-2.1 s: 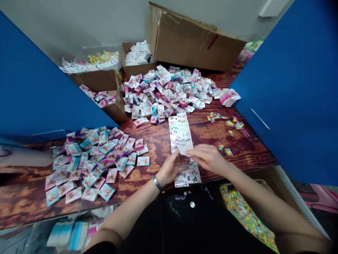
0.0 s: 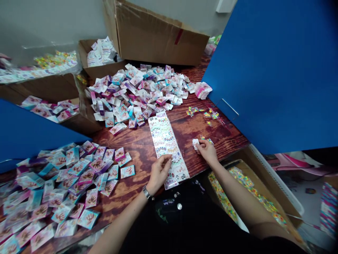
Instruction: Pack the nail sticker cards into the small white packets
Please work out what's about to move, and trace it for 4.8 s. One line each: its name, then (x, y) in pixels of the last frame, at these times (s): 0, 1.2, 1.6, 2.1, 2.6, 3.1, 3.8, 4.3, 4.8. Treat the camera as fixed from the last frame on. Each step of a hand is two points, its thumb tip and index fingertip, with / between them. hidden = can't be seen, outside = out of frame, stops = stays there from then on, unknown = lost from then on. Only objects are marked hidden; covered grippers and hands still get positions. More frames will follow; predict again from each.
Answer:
nail sticker card: (196, 144) (183, 142) (163, 149) (164, 153) (164, 153) hidden hidden hidden hidden
small white and pink packet: hidden (143, 136) (154, 153) (158, 156) (160, 155) (163, 153) stops
left hand: (171, 160)/(172, 157) (141, 143)/(137, 135) (154, 160)/(154, 148) (156, 164)/(157, 151) (156, 163)/(157, 150) (160, 161)/(160, 148) (163, 161)/(162, 147) (162, 162)/(164, 151) (161, 162)/(159, 148)
right hand: (197, 143)/(198, 142) (184, 143)/(184, 142) (170, 151)/(164, 152) (173, 156)/(166, 159) (169, 153)/(164, 151) (166, 152)/(166, 148) (170, 155)/(164, 153) (166, 156)/(165, 150) (164, 154)/(162, 152)

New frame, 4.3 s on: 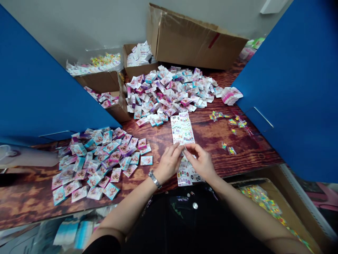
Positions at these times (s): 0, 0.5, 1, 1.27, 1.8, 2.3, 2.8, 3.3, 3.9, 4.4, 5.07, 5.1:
nail sticker card: hidden hidden hidden hidden hidden hidden (185, 159) (184, 151) (185, 153) (238, 148) (228, 152) (228, 153)
small white and pink packet: (183, 152) (182, 151) (181, 152) (181, 150) (166, 151) (154, 151) (143, 151) stops
left hand: (181, 157)/(185, 147) (179, 157)/(181, 143) (179, 159)/(178, 144) (178, 158)/(177, 143) (177, 159)/(177, 145) (161, 157)/(158, 145) (183, 151)/(190, 155) (187, 156)/(187, 151) (189, 157)/(192, 158) (188, 158)/(187, 155) (161, 121)/(154, 114) (162, 120)/(154, 112)
right hand: (186, 151)/(185, 146) (185, 150)/(182, 148) (184, 155)/(181, 146) (184, 153)/(183, 143) (181, 159)/(178, 147) (190, 148)/(186, 136) (194, 164)/(187, 162) (192, 150)/(186, 145) (190, 156)/(185, 152) (237, 148)/(236, 147) (228, 152)/(230, 151) (228, 152)/(230, 151)

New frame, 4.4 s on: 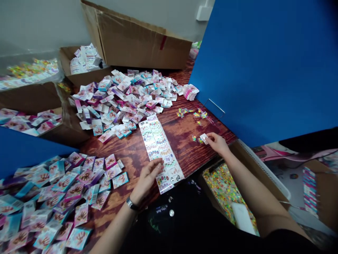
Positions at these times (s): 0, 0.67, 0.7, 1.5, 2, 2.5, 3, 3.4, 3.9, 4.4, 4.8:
nail sticker card: (205, 138) (199, 144) (199, 144) (184, 141) (152, 148) (152, 154) hidden hidden hidden hidden hidden
small white and blue packet: hidden (125, 129) (126, 128) (134, 150) (146, 154) (150, 159) (152, 159) (152, 157) (156, 157) (153, 158) (152, 157)
left hand: (161, 165)/(162, 160) (127, 133)/(117, 126) (128, 131)/(117, 124) (137, 153)/(128, 144) (142, 162)/(143, 149) (149, 165)/(151, 151) (152, 164)/(152, 152) (153, 164)/(149, 151) (155, 168)/(156, 158) (153, 166)/(148, 152) (152, 165)/(146, 150)
right hand: (203, 139)/(203, 138) (199, 144)/(200, 142) (198, 144)/(200, 142) (185, 143)/(183, 140) (162, 149)/(154, 148) (158, 159)/(148, 158) (153, 155)/(153, 152) (159, 160)/(153, 158) (156, 159)/(158, 144) (154, 158)/(153, 155) (156, 162)/(150, 154)

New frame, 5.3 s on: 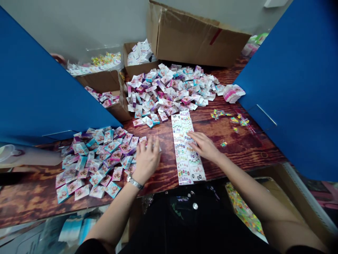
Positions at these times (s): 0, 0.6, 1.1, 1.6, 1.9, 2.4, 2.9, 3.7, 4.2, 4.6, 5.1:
nail sticker card: hidden (189, 152) (189, 150) (183, 154) (190, 157) (224, 148) (214, 154) (187, 146) (187, 147) (190, 144) (187, 147)
small white and blue packet: (158, 147) (146, 145) stops
small white and blue packet: (155, 119) (155, 119) (155, 119) (155, 119) (155, 119) (155, 119) (155, 119) (176, 149) (179, 150) (178, 150) (179, 154)
small colorful wrapped trinket: (223, 144) (223, 144) (223, 144) (223, 144) (223, 144) hidden hidden hidden hidden (186, 144) (184, 147)
left hand: (162, 153)/(161, 139) (186, 153)/(192, 157) (189, 157)/(190, 151) (186, 157)/(187, 150) (187, 154)/(183, 144) (184, 153)/(184, 148) (162, 122)/(154, 113) (170, 144)/(177, 148) (175, 146)/(178, 151) (175, 145)/(177, 149) (176, 148)/(177, 152)
right hand: (189, 145)/(185, 136) (192, 151)/(189, 151) (196, 146)/(190, 141) (187, 158)/(183, 154) (195, 157)/(193, 156) (225, 146)/(222, 147) (215, 154)/(214, 153) (195, 147)/(187, 145) (194, 152)/(185, 151) (193, 150)/(185, 147) (192, 149)/(185, 145)

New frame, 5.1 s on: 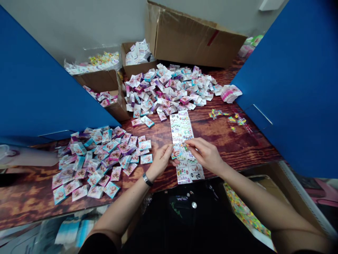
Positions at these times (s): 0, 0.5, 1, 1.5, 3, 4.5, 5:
left hand: (175, 147)/(176, 151) (174, 149)/(177, 146) (174, 149)/(178, 147) (176, 153)/(180, 146) (178, 156)/(181, 145) (180, 159)/(180, 143) (178, 158)/(177, 142)
right hand: (191, 147)/(184, 144) (191, 146)/(188, 142) (188, 147)/(186, 143) (188, 148)/(188, 149) (184, 152)/(182, 152) (184, 152)/(182, 149) (183, 163)/(177, 151)

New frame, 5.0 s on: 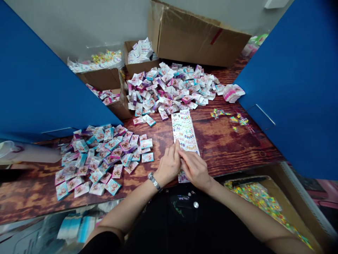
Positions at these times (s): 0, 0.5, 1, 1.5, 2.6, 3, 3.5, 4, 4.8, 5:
nail sticker card: hidden hidden (186, 151) (188, 149) (207, 124) (207, 125) (219, 135) (214, 138) (192, 133) (187, 139)
small white and blue packet: (180, 150) (149, 143) (146, 143) (146, 143) (146, 143) (146, 143) (146, 143) hidden hidden hidden
small white and blue packet: (149, 120) (149, 120) (149, 120) (149, 120) (149, 120) (149, 120) (149, 120) (149, 120) (170, 132) (175, 141)
small colorful wrapped trinket: hidden hidden hidden hidden (215, 114) (214, 124) (212, 137) (210, 139) (192, 138) (185, 137)
left hand: (179, 157)/(179, 141) (155, 151)/(151, 137) (186, 151)/(192, 157) (191, 158)/(192, 158) (186, 156)/(185, 152) (184, 157)/(183, 156) (184, 159)/(184, 157) (165, 133)/(165, 130) (164, 129)/(164, 135) (170, 138)/(168, 142)
right hand: (184, 161)/(178, 150) (191, 146)/(187, 132) (193, 157)/(189, 156) (196, 145)/(190, 140) (207, 125)/(206, 126) (207, 125)/(206, 126) (220, 134)/(219, 134) (215, 138)/(216, 139) (198, 137)/(194, 134) (192, 142)/(187, 140)

